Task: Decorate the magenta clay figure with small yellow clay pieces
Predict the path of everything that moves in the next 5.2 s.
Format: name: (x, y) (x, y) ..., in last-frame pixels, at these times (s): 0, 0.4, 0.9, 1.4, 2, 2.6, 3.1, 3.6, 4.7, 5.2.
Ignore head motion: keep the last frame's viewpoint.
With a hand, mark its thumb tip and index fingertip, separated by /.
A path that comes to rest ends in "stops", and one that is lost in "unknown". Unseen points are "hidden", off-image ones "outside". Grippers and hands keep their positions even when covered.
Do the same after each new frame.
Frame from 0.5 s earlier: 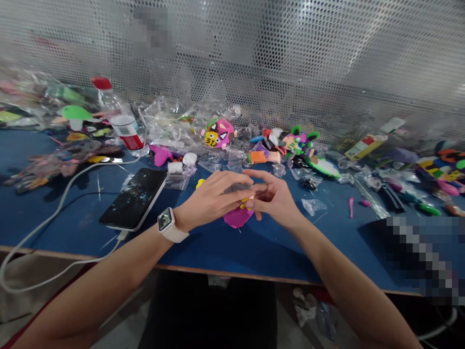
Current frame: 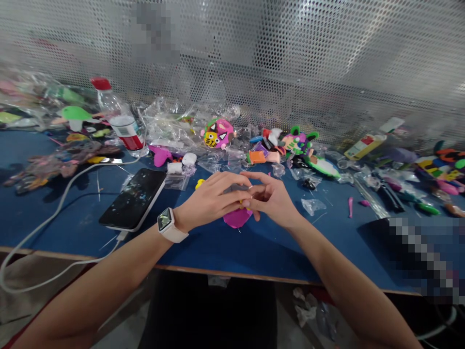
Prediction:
small yellow clay dot: hidden hidden (246, 203) (241, 202) (243, 202) (244, 204) (245, 204) (244, 205) (248, 218) (246, 216)
right hand: (244, 205)/(240, 175) (241, 207)/(239, 176) (243, 205)/(241, 175) (242, 207)/(239, 177) (243, 205)/(240, 177) (246, 208)/(239, 178) (247, 207)/(240, 177) (245, 208)/(239, 179) (246, 223)/(245, 220) (244, 220)/(244, 220)

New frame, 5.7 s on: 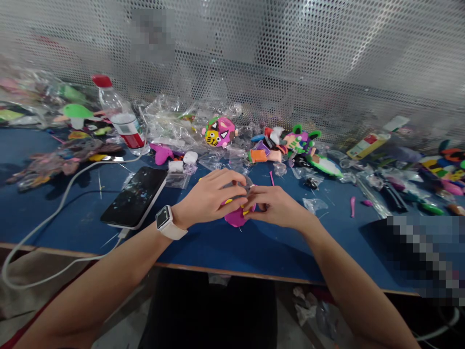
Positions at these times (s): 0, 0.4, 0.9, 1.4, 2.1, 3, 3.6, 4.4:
yellow clay lump: (201, 180) (201, 180) (201, 180) (201, 180) (211, 182) (238, 192) (207, 179) (198, 178)
small yellow clay strip: hidden hidden hidden hidden hidden hidden (273, 169) (251, 188)
left hand: (244, 200)/(244, 198) (244, 200)/(244, 199) (246, 202)/(243, 200) (244, 219)/(243, 219) (202, 183)/(206, 182) (246, 194)/(243, 192) (202, 180)/(201, 181) (243, 194)/(247, 194)
right hand: (244, 216)/(245, 215) (247, 214)/(244, 214) (248, 214)/(246, 213) (252, 210)/(249, 212) (251, 192)/(250, 195) (253, 190)/(248, 189) (269, 173)/(267, 166) (249, 191)/(252, 186)

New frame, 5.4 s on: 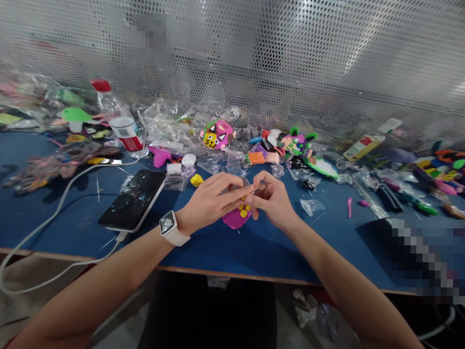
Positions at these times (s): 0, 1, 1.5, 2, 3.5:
small yellow clay strip: (248, 196) (243, 201) stops
left hand: (245, 200)/(257, 191) (245, 206)/(251, 201) (246, 206)/(247, 203) (247, 209)/(252, 202) (133, 192)/(126, 176)
right hand: (245, 201)/(256, 188) (242, 210)/(251, 190) (242, 210)/(253, 189) (242, 210)/(252, 189) (238, 206)/(250, 191)

